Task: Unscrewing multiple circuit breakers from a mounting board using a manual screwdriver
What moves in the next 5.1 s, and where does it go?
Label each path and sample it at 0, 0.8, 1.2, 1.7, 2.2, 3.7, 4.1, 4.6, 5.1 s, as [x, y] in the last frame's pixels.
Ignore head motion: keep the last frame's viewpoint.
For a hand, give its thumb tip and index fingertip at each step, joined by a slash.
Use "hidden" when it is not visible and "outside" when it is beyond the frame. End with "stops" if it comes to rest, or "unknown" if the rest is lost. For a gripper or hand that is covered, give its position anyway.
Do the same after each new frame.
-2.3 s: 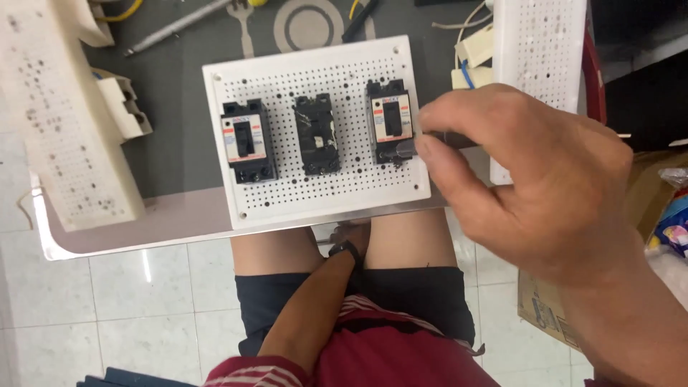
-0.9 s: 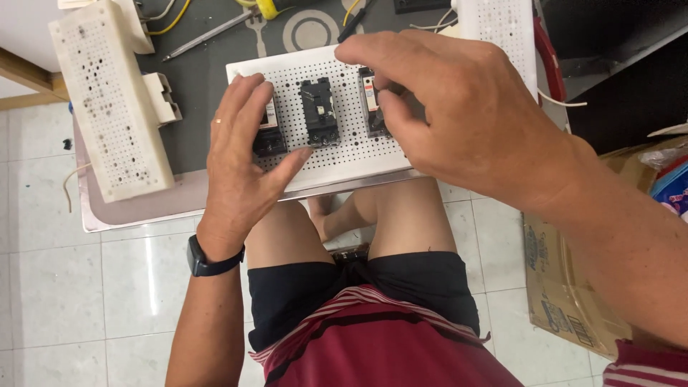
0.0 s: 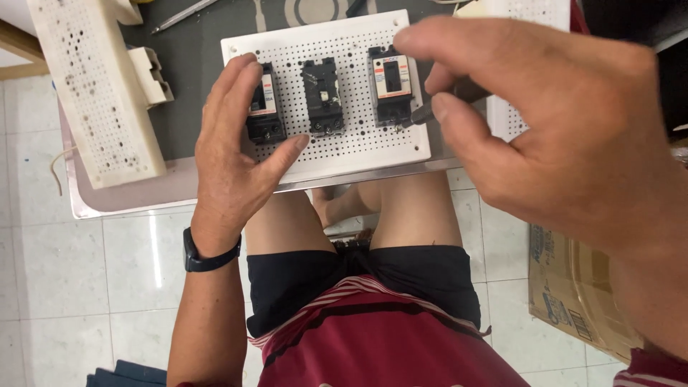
black precision screwdriver with blue ring: [457, 95] [422, 101] [420, 102] [434, 125] [448, 147] hidden [406, 104] [435, 99] [436, 105]
right hand: [452, 76]/[407, 46] [422, 89]/[378, 66] [424, 90]/[383, 74] [437, 100]/[400, 100] [427, 150]/[419, 154] [406, 117]/[376, 114] [395, 110]/[391, 98] [426, 93]/[410, 74] [427, 94]/[405, 86]

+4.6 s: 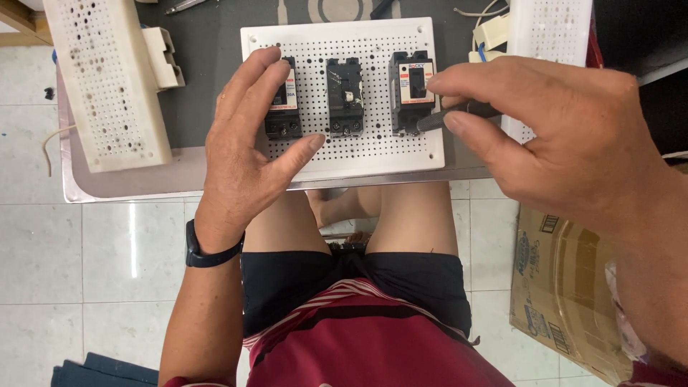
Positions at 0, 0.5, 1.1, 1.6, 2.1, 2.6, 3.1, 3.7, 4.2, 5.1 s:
black precision screwdriver with blue ring: [464, 112] [466, 118] [459, 119] [474, 118] [493, 131] [486, 167] [475, 167] [472, 164] [477, 162] [471, 140]
left hand: [320, 134]/[283, 65] [320, 134]/[285, 66] [321, 131]/[286, 84] [414, 162]/[394, 146] [406, 135]/[390, 141] [388, 147]/[378, 168] [395, 150]/[390, 161] stops
right hand: [455, 105]/[443, 85] [457, 107]/[438, 97] [440, 117]/[434, 97] [443, 111]/[453, 85] [474, 113]/[491, 92] [497, 152]/[524, 138] [485, 156]/[510, 144] [483, 156]/[506, 147] [486, 154]/[512, 143] [466, 127]/[459, 104]

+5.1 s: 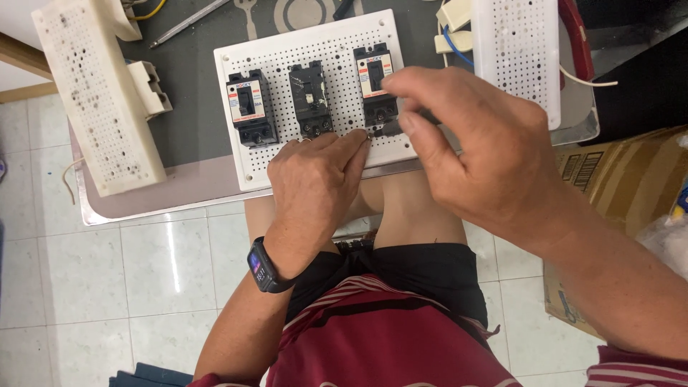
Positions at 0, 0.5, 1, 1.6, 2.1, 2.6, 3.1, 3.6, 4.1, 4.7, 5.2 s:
black precision screwdriver with blue ring: [414, 119] [385, 119] hidden hidden hidden hidden hidden [401, 98] [398, 92] [386, 93] [366, 113]
left hand: [365, 137]/[359, 147] [357, 143]/[355, 153] [357, 142]/[352, 160] [356, 144]/[354, 157] [358, 147]/[360, 153] [353, 145]/[358, 151] [354, 140]/[350, 161] [356, 141]/[356, 151] [354, 165]/[354, 165] [286, 143]/[231, 66] [284, 145]/[229, 69]
right hand: [409, 107]/[392, 85] [401, 105]/[366, 93] [398, 101]/[358, 92] [383, 113]/[353, 116] [383, 115]/[357, 116] [386, 115]/[356, 121] [388, 112]/[344, 107] [370, 105]/[408, 91] [385, 91]/[420, 74] [353, 95]/[378, 70] [356, 108]/[319, 79]

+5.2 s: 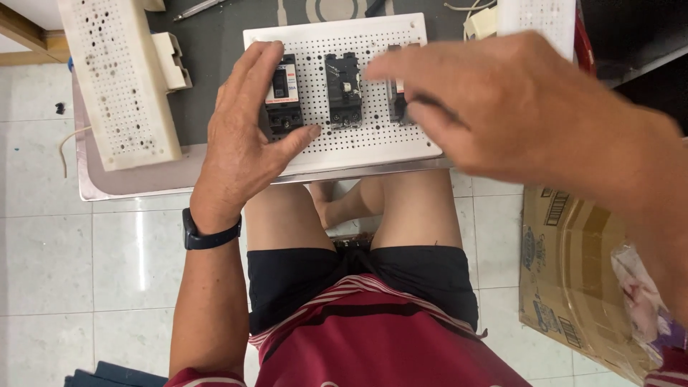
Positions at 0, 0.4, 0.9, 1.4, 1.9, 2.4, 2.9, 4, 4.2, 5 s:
black precision screwdriver with blue ring: [421, 99] [433, 89] [435, 92] [435, 89] [470, 62] [399, 67] [383, 67] [374, 78] [382, 77] [361, 77]
right hand: [411, 94]/[380, 62] [417, 84]/[402, 52] [417, 91]/[468, 76] [427, 104]/[454, 76] [446, 47]/[451, 39] [381, 48]/[381, 34] [360, 48]/[363, 43] [366, 56]/[340, 35] [374, 46]/[346, 34] [374, 67]/[305, 51]

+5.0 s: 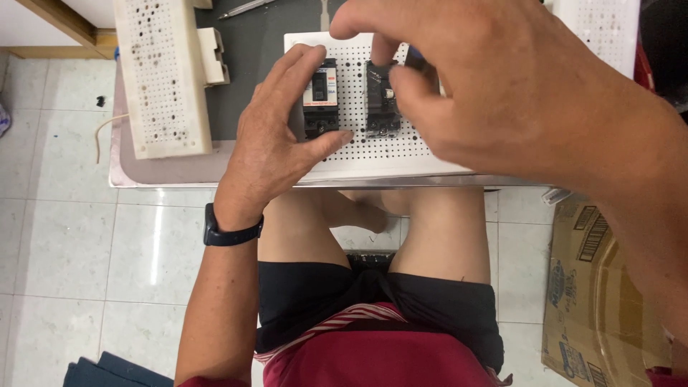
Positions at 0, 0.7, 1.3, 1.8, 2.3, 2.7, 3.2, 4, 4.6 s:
black precision screwdriver with blue ring: [409, 73] [419, 70] [426, 69] [423, 77] [411, 73] [401, 70] [416, 77] [419, 85] [420, 72]

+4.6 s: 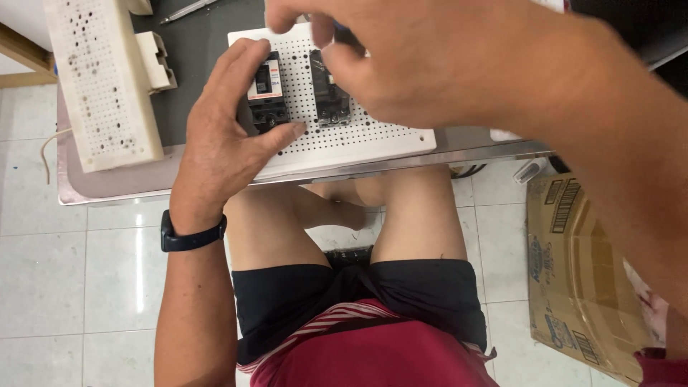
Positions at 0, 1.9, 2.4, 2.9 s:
black precision screwdriver with blue ring: [346, 48] [346, 47] [346, 48] [350, 62]
right hand: [345, 41]/[318, 30] [378, 16]/[382, 31] [349, 36]/[359, 41] [358, 45]/[304, 19]

